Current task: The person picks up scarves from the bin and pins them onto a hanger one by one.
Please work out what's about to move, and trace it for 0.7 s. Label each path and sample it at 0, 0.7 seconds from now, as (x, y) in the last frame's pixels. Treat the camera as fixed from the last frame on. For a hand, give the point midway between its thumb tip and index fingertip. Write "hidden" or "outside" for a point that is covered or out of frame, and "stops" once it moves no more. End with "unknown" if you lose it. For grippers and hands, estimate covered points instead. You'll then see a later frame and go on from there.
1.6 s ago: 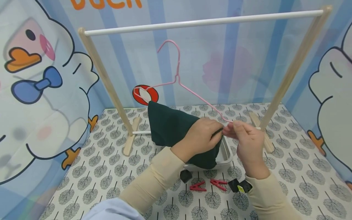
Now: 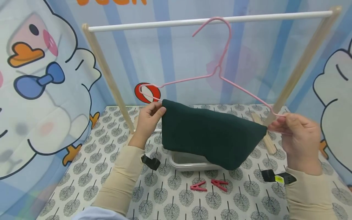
left hand: (165, 108) (152, 102)

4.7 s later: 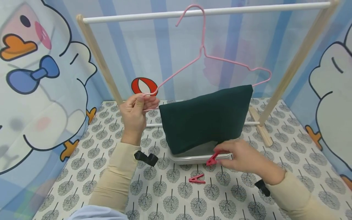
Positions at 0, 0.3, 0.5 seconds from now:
pink wire hanger: (203, 51) (207, 55) (210, 57)
dark green scarf: (206, 119) (208, 120) (209, 127)
red clothespin: (213, 159) (201, 127) (194, 116)
right hand: (212, 153) (200, 125) (193, 114)

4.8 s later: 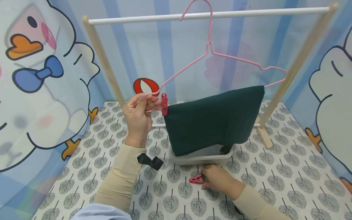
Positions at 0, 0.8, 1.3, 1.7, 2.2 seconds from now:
pink wire hanger: (210, 46) (208, 49) (202, 51) (208, 53) (210, 55)
dark green scarf: (213, 120) (212, 124) (207, 124) (211, 126) (209, 126)
red clothespin: (197, 180) (205, 175) (239, 137) (268, 102) (265, 96)
right hand: (200, 177) (200, 169) (235, 135) (264, 104) (263, 101)

